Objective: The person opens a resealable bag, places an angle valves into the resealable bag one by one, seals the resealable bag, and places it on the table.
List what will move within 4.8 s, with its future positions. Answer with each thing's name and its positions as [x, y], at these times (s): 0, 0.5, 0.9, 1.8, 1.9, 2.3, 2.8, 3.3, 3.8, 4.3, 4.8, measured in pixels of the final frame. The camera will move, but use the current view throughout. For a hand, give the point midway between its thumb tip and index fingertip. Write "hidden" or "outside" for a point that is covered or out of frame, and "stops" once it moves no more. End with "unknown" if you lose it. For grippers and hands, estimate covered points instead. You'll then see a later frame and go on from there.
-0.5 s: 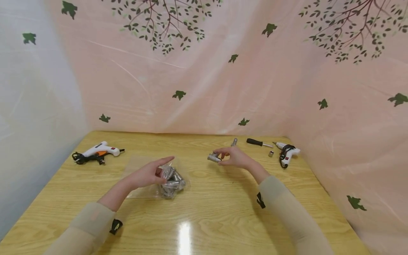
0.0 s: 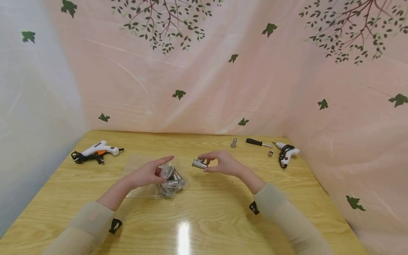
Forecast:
clear resealable bag of valves: [159, 178] [159, 178] [159, 178] [158, 178] [158, 177] [157, 175] [182, 165] [199, 154] [201, 160] [200, 164] [196, 163]
metal angle valve: [200, 164] [175, 175] [174, 174] [175, 182] [175, 182] hidden hidden hidden hidden hidden hidden
left hand: [172, 168] [171, 169] [170, 168] [172, 175] [173, 180] [180, 197] [171, 171] [172, 129] [181, 136] [178, 141] [181, 137]
right hand: [201, 164] [177, 175] [176, 173] [180, 156] [181, 157] [183, 156] [203, 139] [225, 122] [227, 132] [197, 132] [184, 138]

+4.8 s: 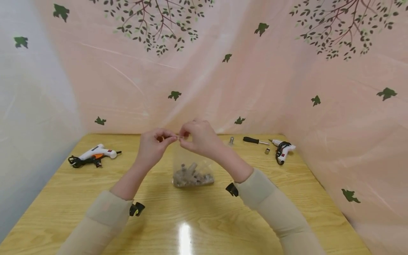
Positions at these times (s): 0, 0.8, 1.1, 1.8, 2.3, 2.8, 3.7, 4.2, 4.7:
clear resealable bag of valves: [193, 162] [192, 163] [193, 163] [193, 163] [192, 162] [190, 161] [198, 162] [195, 170] [193, 167]
left hand: [178, 137] [172, 141] [171, 141] [168, 140] [167, 138] [175, 171] [193, 171] [188, 174] [185, 168]
right hand: [181, 138] [185, 142] [201, 142] [225, 143] [225, 152] [214, 150] [217, 147] [209, 154] [205, 154]

